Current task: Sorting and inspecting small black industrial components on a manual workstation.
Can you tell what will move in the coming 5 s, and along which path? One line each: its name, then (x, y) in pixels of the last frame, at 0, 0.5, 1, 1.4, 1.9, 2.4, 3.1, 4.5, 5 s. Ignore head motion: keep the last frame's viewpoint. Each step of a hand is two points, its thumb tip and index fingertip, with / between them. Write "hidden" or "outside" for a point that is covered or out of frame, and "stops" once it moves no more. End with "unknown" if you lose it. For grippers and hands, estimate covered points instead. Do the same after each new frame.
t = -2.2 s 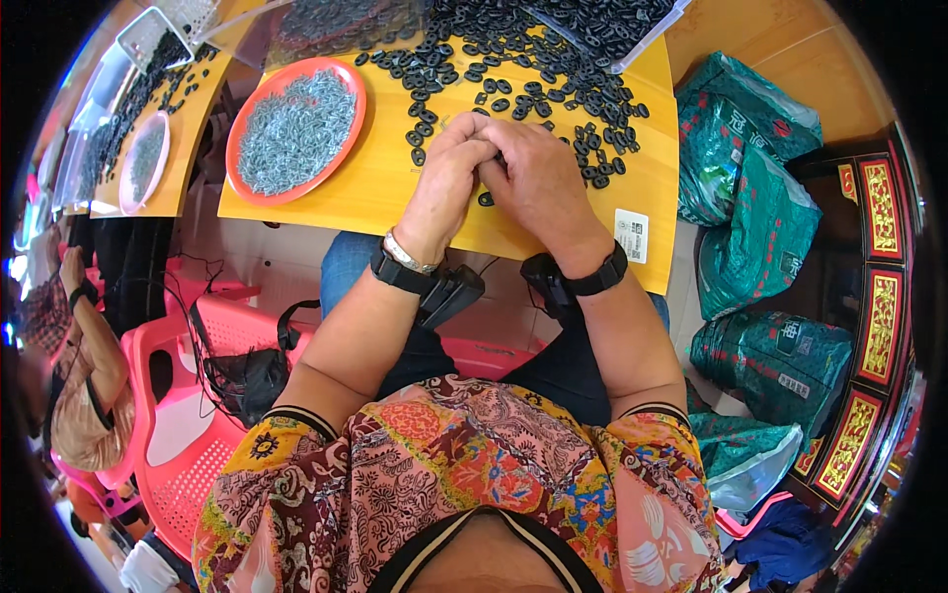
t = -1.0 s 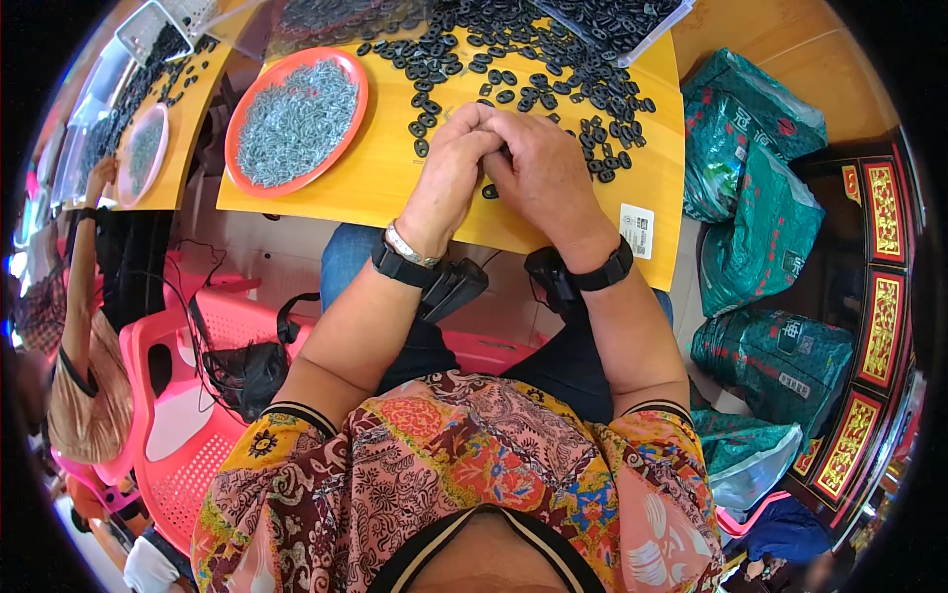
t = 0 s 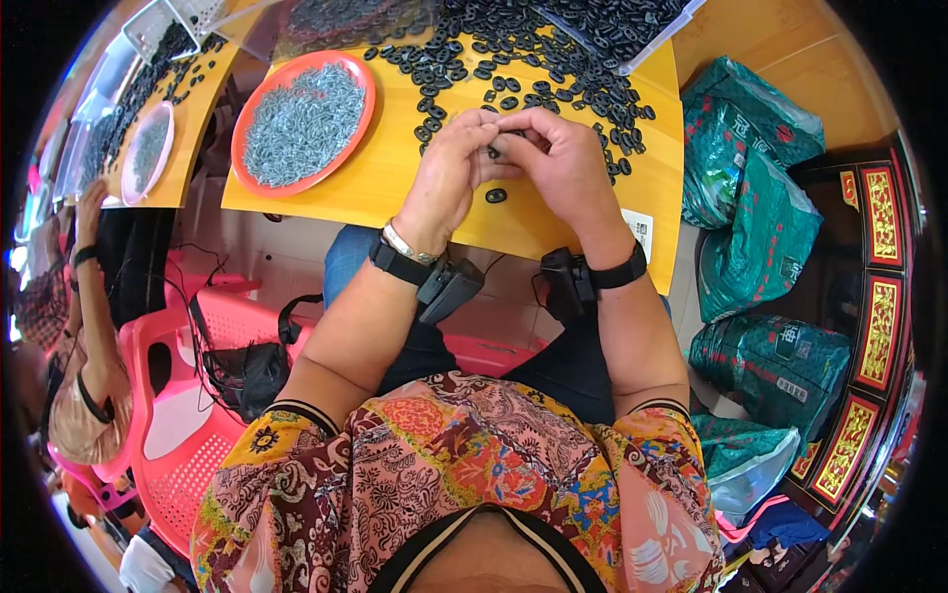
left hand: (489, 127)/(509, 127) (483, 146)/(500, 120) (471, 118)/(493, 115) (459, 103)/(496, 106) (466, 109)/(493, 105) (500, 130)/(512, 144) (478, 122)/(490, 137) (506, 146)/(503, 164) (504, 145)/(503, 161)
right hand: (504, 143)/(499, 127) (528, 132)/(517, 116) (519, 142)/(520, 136) (502, 157)/(490, 136) (502, 151)/(503, 144) (517, 125)/(517, 129) (524, 137)/(516, 124) (531, 128)/(521, 117) (534, 129)/(522, 115)

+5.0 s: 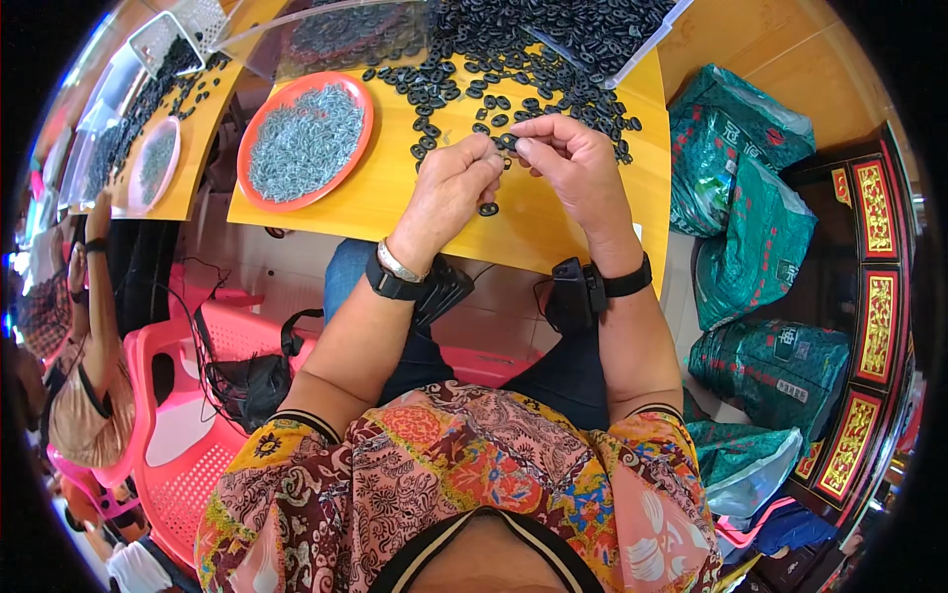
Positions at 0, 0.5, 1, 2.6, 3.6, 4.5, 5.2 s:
black oval plastic component: (505, 142) (503, 148) (500, 148) (498, 149) (509, 141) (512, 142) (702, 128)
left hand: (497, 161)/(496, 177) (495, 160)/(494, 177) (487, 151)/(491, 169) (492, 152)/(495, 164) (501, 154)/(498, 167) (392, 116)/(389, 117) (335, 126)/(331, 115)
right hand: (524, 145)/(513, 132) (518, 151)/(509, 140) (497, 165)/(496, 142) (501, 162)/(491, 140) (515, 148)/(508, 134) (520, 148)/(519, 135) (701, 138)/(704, 127)

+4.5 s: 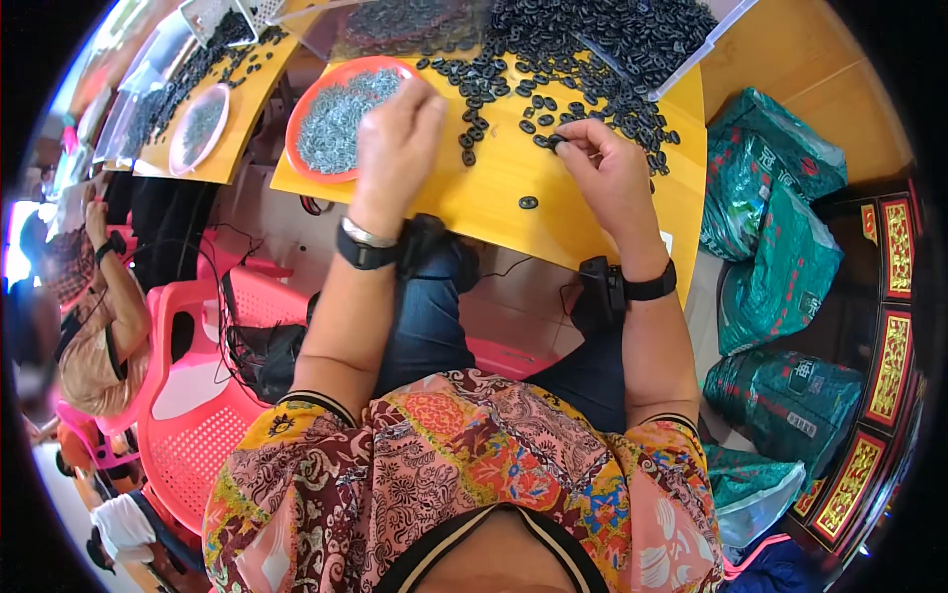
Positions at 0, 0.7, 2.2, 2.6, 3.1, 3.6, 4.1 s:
black oval plastic component: (555, 142) (736, 146) hidden hidden hidden hidden hidden
left hand: (444, 105)/(441, 106) (385, 111)/(382, 100) (377, 86)/(378, 88) (376, 87)/(374, 89) (384, 65)/(386, 70) (454, 84)/(464, 98) (460, 73)/(475, 88)
right hand: (563, 148)/(562, 136) (734, 155)/(738, 145) (504, 156)/(505, 148) (420, 178)/(428, 165) (495, 130)/(500, 129) (576, 145)/(576, 136) (578, 209)/(572, 192)

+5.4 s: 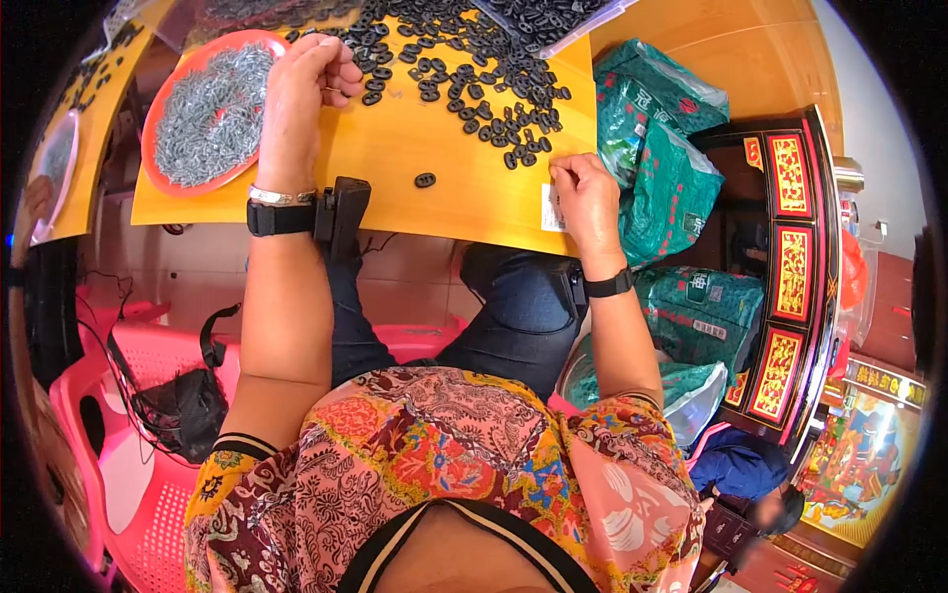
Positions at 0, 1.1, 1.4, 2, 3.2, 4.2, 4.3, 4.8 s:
left hand: (330, 43)/(347, 55) (337, 43)/(353, 59) (349, 45)/(366, 62) (373, 54)/(381, 72) (372, 59)/(375, 69) (363, 53)/(370, 60) stops
right hand: (559, 171)/(558, 163) (522, 75)/(518, 64) (511, 95)/(507, 83) (498, 89)/(495, 84) (453, 81)/(446, 79) (461, 75)/(461, 76) (459, 78)/(460, 78) (407, 118)/(411, 112)

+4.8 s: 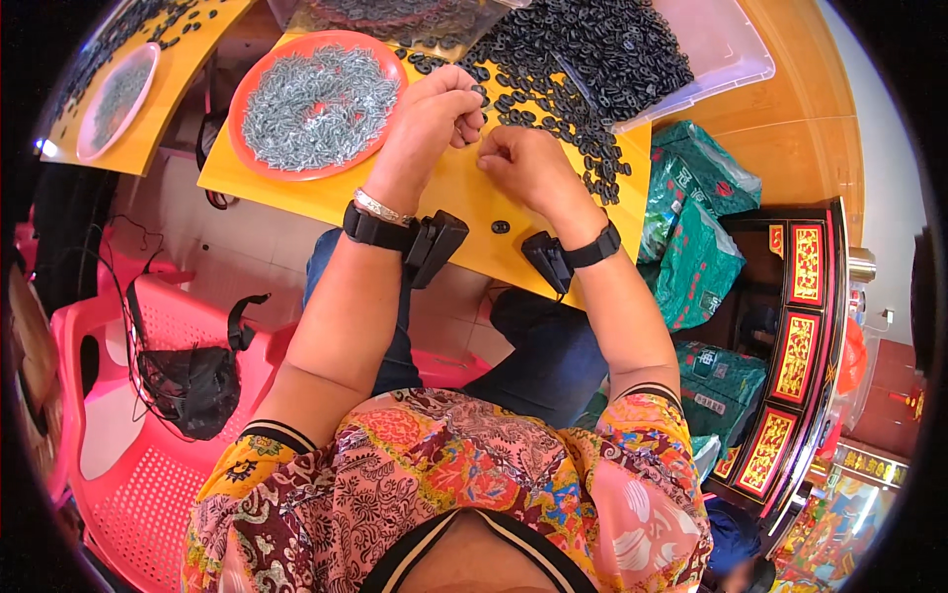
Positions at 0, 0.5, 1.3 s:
black oval plastic component: (478, 93) (492, 99) (522, 148)
left hand: (472, 93)/(477, 102) (484, 102)/(489, 111) (512, 147)/(513, 155)
right hand: (489, 162)/(493, 158) (527, 141)/(525, 139) (539, 156)/(535, 151)

